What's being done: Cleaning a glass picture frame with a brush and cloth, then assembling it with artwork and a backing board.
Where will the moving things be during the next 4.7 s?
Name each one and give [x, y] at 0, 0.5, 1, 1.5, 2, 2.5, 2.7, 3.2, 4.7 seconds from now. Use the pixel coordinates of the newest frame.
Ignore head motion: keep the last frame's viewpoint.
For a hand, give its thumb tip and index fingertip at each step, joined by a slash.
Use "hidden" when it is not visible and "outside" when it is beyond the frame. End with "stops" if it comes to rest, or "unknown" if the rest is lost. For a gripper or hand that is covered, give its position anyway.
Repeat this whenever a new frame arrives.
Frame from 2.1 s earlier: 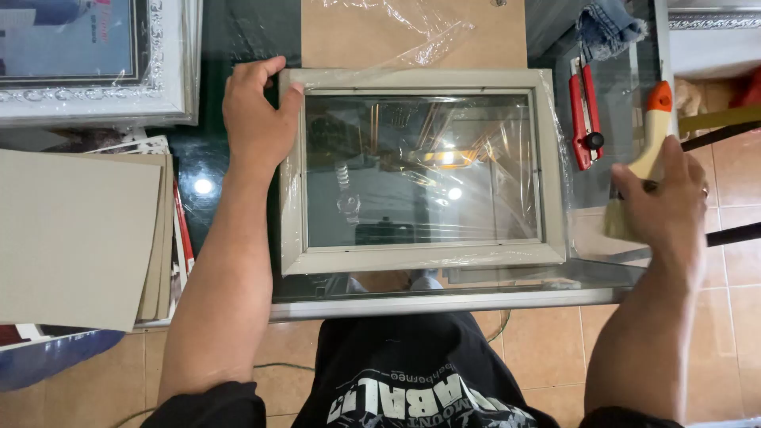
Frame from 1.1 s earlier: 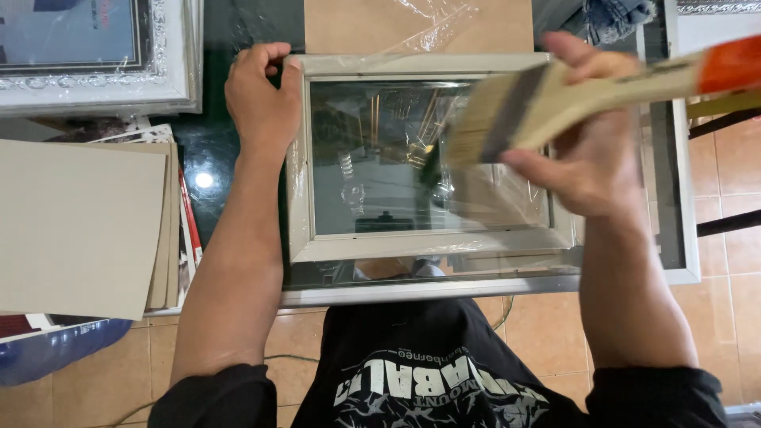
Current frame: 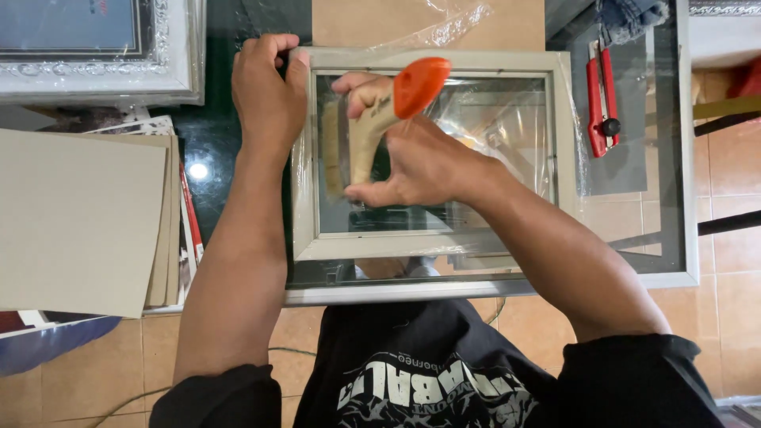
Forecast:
wide paintbrush with orange-tipped wooden handle: [371, 128] [538, 140] [568, 179] [535, 127] [485, 174] [443, 241] [411, 114] [376, 97] [384, 135]
left hand: [304, 55]/[293, 43] [305, 58]/[295, 45] [306, 59]/[297, 44] [317, 62]/[294, 43] [317, 65]/[293, 46] [317, 66]/[293, 49] [312, 62]/[294, 50] [289, 54]/[292, 48] [304, 59]/[292, 51]
right hand: [353, 198]/[351, 117] [514, 194]/[533, 127] [546, 227]/[552, 188] [524, 141]/[519, 118] [481, 181]/[452, 159] [448, 228]/[411, 220] [403, 131]/[381, 96] [374, 117]/[347, 100] [354, 154]/[357, 139]

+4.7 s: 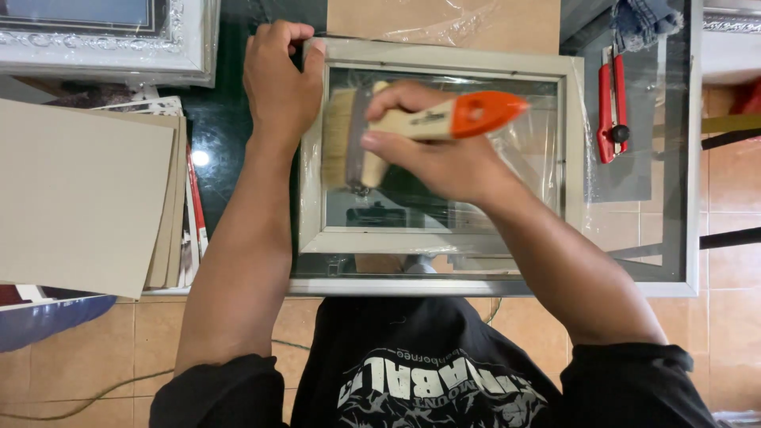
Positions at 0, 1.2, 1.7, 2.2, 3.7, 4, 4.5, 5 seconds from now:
wide paintbrush with orange-tipped wooden handle: [402, 127] [675, 80] [595, 239] [525, 222] [387, 237] [477, 98] [552, 89] [400, 139]
left hand: [319, 45]/[308, 36] [319, 45]/[310, 33] [335, 51]/[313, 30] [335, 53]/[313, 31] [306, 37]/[312, 31] [307, 36]/[311, 33] [328, 43]/[312, 33] [327, 44]/[311, 34]
right hand: [370, 144]/[374, 130] [658, 80]/[668, 38] [576, 262]/[544, 231] [511, 231]/[482, 203] [379, 245]/[350, 252] [443, 113]/[430, 62] [519, 100]/[512, 69] [376, 156]/[372, 112]

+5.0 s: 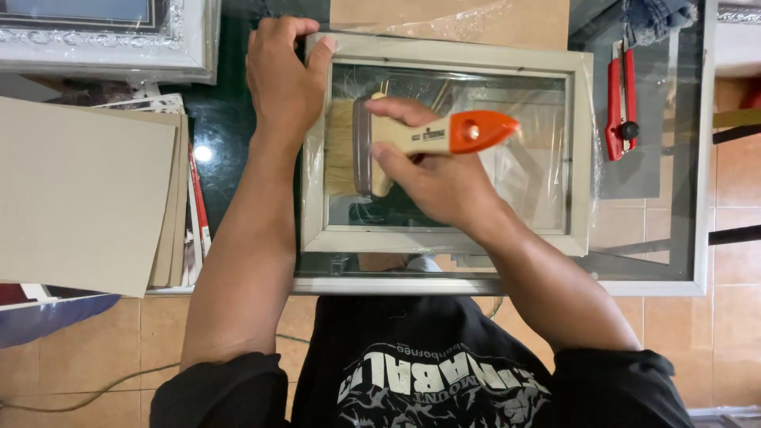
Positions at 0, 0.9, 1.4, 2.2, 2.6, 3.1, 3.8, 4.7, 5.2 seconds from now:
wide paintbrush with orange-tipped wooden handle: [402, 139] [596, 199] [584, 83] [571, 108] [563, 239] [489, 181] [440, 207] [411, 295] [436, 185]
left hand: [329, 41]/[313, 31] [330, 45]/[314, 33] [333, 45]/[314, 31] [330, 50]/[314, 32] [331, 53]/[315, 31] [330, 51]/[311, 34] [337, 56]/[318, 36] [322, 45]/[313, 35] [457, 176]/[460, 156]
right hand: [377, 156]/[374, 112] [573, 209]/[557, 175] [558, 96]/[564, 74] [550, 113]/[557, 84] [545, 255]/[532, 219] [488, 192]/[471, 173] [437, 235]/[412, 212] [421, 288]/[381, 281] [500, 178]/[521, 133]

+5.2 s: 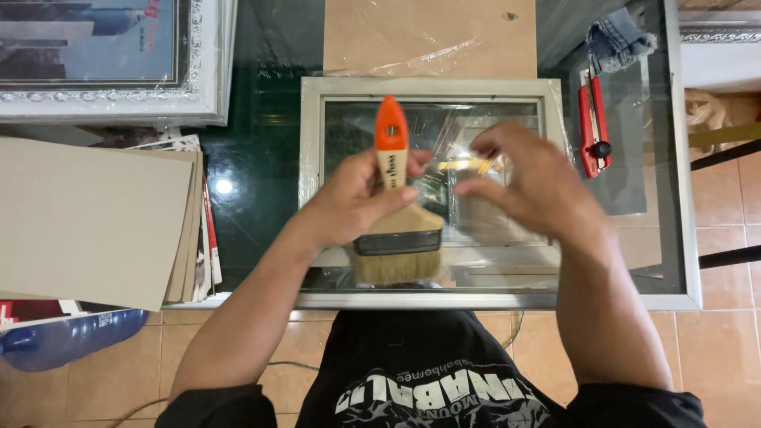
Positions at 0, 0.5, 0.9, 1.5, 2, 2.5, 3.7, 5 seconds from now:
wide paintbrush with orange-tipped wooden handle: [396, 202] [435, 108] [449, 105] [417, 98] [472, 117] [435, 142] [491, 190] [395, 137]
left hand: [413, 192]/[418, 175] [449, 121]/[448, 89] [473, 116]/[466, 91] [447, 112]/[443, 87] [489, 136]/[488, 108] [464, 160]/[462, 131] [509, 201]/[504, 179] [291, 68]/[291, 65]
right hand: [457, 193]/[474, 151] [555, 88]/[544, 75] [516, 108]/[528, 72] [517, 105]/[526, 71] [543, 92]/[526, 73] [539, 92]/[524, 73] [528, 94]/[523, 72] [393, 142]/[395, 121]

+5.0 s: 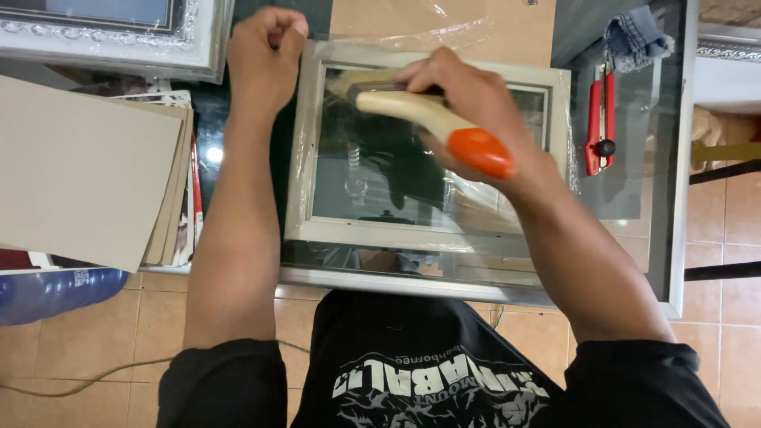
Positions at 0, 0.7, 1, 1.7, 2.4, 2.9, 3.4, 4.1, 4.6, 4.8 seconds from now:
wide paintbrush with orange-tipped wooden handle: [410, 109] [432, 82] [450, 90] [423, 117] [449, 186] [581, 132] [564, 154] [435, 137] [391, 163] [401, 232]
left hand: [302, 28]/[301, 25] [313, 44]/[311, 38] [318, 48]/[311, 42] [326, 48]/[312, 38] [325, 50]/[312, 41] [334, 59]/[314, 42] [330, 61]/[314, 42] [332, 57]/[312, 41] [331, 62]/[311, 46] [329, 59]/[314, 47]
right hand: [408, 115]/[413, 91] [399, 113]/[388, 48] [429, 112]/[421, 63] [402, 138]/[400, 87] [428, 204]/[417, 158] [565, 138]/[563, 99] [535, 158]/[523, 135] [433, 150]/[413, 126] [411, 164]/[357, 158] [398, 247]/[360, 237]

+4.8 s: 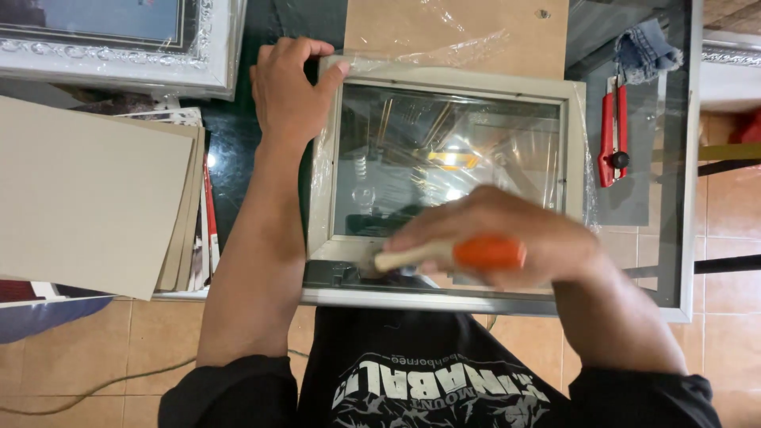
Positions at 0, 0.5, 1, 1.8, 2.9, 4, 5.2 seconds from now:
wide paintbrush with orange-tipped wooden handle: [428, 252] [404, 290] [447, 121] [602, 181] [602, 230] [656, 164] [620, 181]
left hand: [343, 68]/[328, 55] [328, 55]/[324, 39] [329, 52]/[325, 50] [348, 62]/[326, 50] [330, 55]/[315, 34] [349, 67]/[326, 51] [350, 69]/[324, 52]
right hand: [425, 267]/[387, 259] [414, 281]/[367, 292] [450, 141]/[429, 108] [584, 185]/[587, 161] [581, 228]/[579, 204] [639, 165]/[642, 151] [601, 180]/[593, 165]

